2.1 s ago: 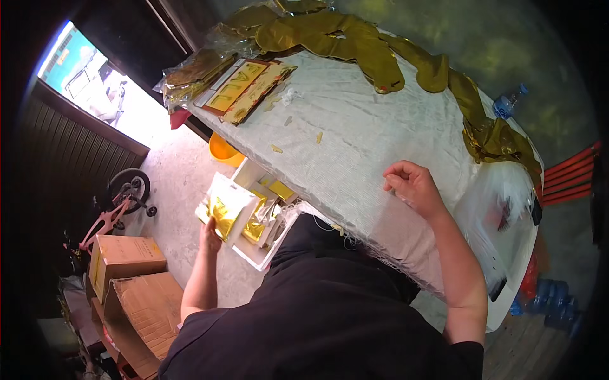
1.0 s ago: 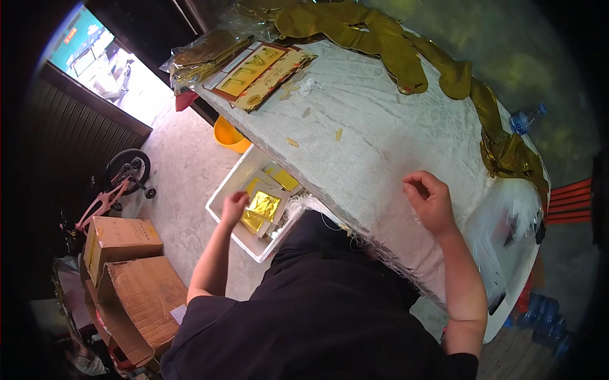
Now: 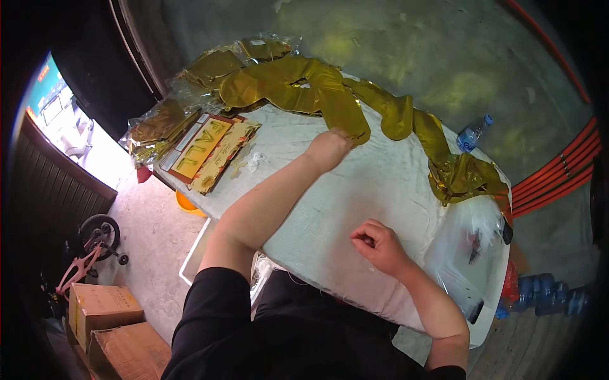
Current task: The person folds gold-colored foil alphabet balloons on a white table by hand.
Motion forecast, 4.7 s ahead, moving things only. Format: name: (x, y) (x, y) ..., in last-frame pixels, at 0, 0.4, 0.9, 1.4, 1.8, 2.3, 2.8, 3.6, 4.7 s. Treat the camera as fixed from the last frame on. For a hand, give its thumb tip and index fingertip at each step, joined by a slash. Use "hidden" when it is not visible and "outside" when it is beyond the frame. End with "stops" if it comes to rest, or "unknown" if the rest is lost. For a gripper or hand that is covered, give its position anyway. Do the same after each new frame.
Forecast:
gold foil letter A balloon: (303, 85) (304, 87) (288, 53) (323, 35) (334, 182) (347, 196) (375, 227) stops
gold foil letter L balloon: (388, 108) (388, 108) (388, 108) (388, 108) (388, 108) (388, 108) (400, 109) (387, 132) (533, 166)
left hand: (347, 151)/(348, 147) (347, 141)/(337, 140) (254, 17)/(252, 25) (394, 114)/(386, 103) (397, 275)/(399, 266) (319, 225)/(320, 204) (334, 195)/(340, 180) (379, 113)/(380, 109) (368, 97)/(369, 103)
right hand: (356, 239)/(356, 237) (357, 156)/(359, 141) (338, 156)/(346, 135) (356, 148)/(355, 139) (385, 186)/(377, 168) (400, 169)/(404, 146) (405, 132)/(408, 138) (397, 157)/(408, 133) (552, 163)/(549, 160)

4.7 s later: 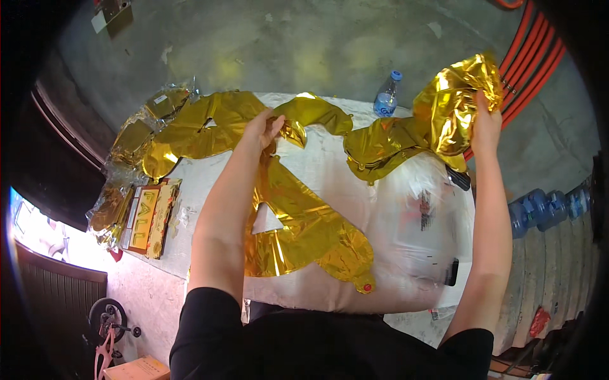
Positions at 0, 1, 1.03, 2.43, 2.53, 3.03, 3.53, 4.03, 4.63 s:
gold foil letter A balloon: (290, 223) (290, 223) (290, 223) (290, 223) (290, 223) (290, 223) (290, 223) (294, 239) (302, 225)
gold foil letter L balloon: (459, 103) (344, 151) (329, 162) (279, 216) (285, 212) (285, 212) (285, 212) (286, 216) (298, 212)
stack of gold foil letter L balloons: (309, 114) (276, 142) (276, 142) (288, 125) (291, 123) (286, 114) (279, 105) (269, 101) (269, 101)
left hand: (269, 109)/(272, 112) (284, 222)/(285, 197) (281, 221)/(282, 196) (256, 145)/(243, 128) (256, 144)/(240, 130) (255, 116)/(251, 113) (258, 113)/(250, 89) (279, 215)/(280, 188) (286, 208)/(283, 179)
right hand: (481, 91)/(478, 88) (366, 156)/(365, 136) (355, 164)/(354, 145) (295, 238)/(293, 206) (295, 239)/(294, 208) (291, 239)/(290, 213) (291, 244)/(290, 216) (293, 242)/(290, 214) (319, 224)/(317, 194)

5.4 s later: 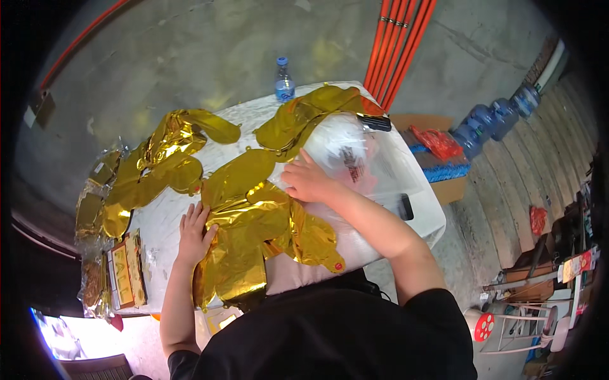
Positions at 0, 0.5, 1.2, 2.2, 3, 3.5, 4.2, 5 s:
gold foil letter A balloon: (143, 179) (143, 179) (143, 179) (143, 179) (138, 181) (149, 177) (136, 177) (132, 186)
left hand: (214, 228)/(206, 208) (210, 227)/(204, 209) (215, 229)/(207, 209) (199, 194)/(193, 179) (195, 190)/(191, 182) (115, 213)/(103, 216) (102, 172)/(97, 172) (98, 203)/(92, 199)
right hand: (288, 189)/(288, 181) (291, 191)/(296, 182) (311, 195)/(312, 185) (258, 210)/(251, 186) unknown

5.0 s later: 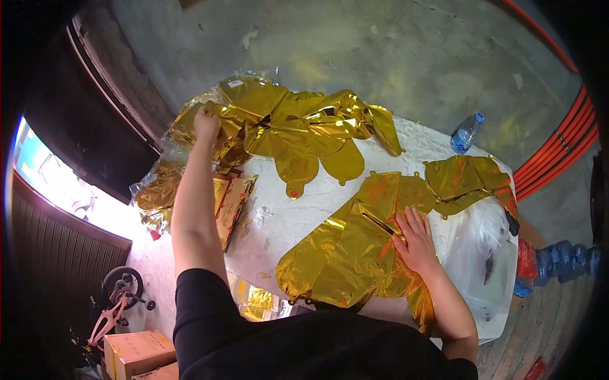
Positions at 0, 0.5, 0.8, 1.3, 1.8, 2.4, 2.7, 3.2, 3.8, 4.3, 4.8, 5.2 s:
gold foil letter A balloon: (358, 252) (358, 252) (358, 252) (358, 252) (358, 252) (362, 249) (365, 225) (366, 223) (368, 231) stops
gold foil letter L balloon: (362, 231) (362, 231) (362, 231) (362, 231) (362, 231) (365, 232) (364, 215) (365, 216) (365, 232) (365, 232) (361, 234) (365, 231)
left hand: (215, 116)/(210, 108) (208, 99)/(203, 97) (206, 126)/(197, 117) (281, 156)/(287, 146) (328, 197)/(329, 187) (358, 206)/(353, 205) (346, 181)/(343, 180) (339, 185)/(339, 170) (336, 238)/(343, 212) (328, 235)/(335, 210) (321, 243)/(328, 218) (321, 243)/(327, 218)

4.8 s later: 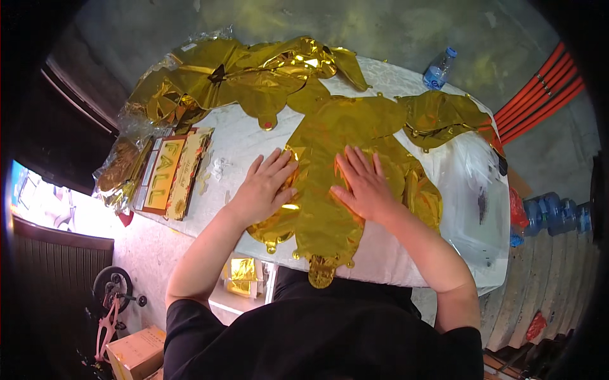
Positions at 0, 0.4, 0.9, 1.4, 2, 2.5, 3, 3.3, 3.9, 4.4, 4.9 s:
gold foil letter A balloon: (341, 180) (343, 176) (354, 177) stops
gold foil letter L balloon: (333, 173) (338, 171) (346, 170) stops
left hand: (290, 190)/(295, 161) (291, 191)/(293, 162) (338, 251)/(351, 229) outside outside (336, 165)/(342, 146) (339, 168)/(345, 142) (338, 164)/(341, 139) (321, 152)/(324, 130) (319, 154)/(319, 129) (315, 151)/(317, 129)
right hand: (334, 187)/(342, 154) (368, 169)/(386, 142) (375, 177)/(397, 151) (374, 176)/(397, 151) (375, 176)/(397, 151) (373, 175)/(394, 151) (373, 171)/(391, 143) (343, 184)/(354, 149) unknown

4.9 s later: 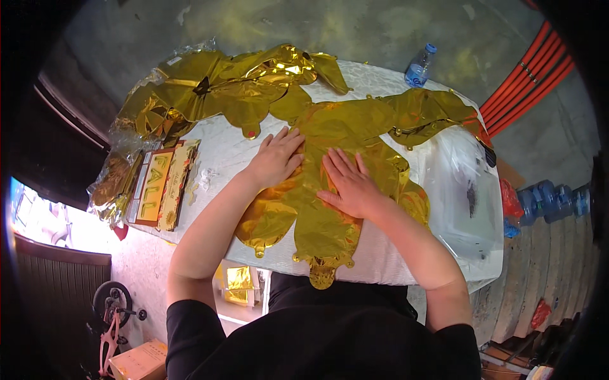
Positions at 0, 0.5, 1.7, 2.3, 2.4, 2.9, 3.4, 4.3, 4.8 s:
bunch of gold foil letter balloons: (428, 114) (428, 114) (424, 107) (431, 109) (431, 109) (430, 109) (434, 109) (424, 100) (424, 100)
left hand: (299, 157)/(300, 136) (319, 149)/(322, 140) stops

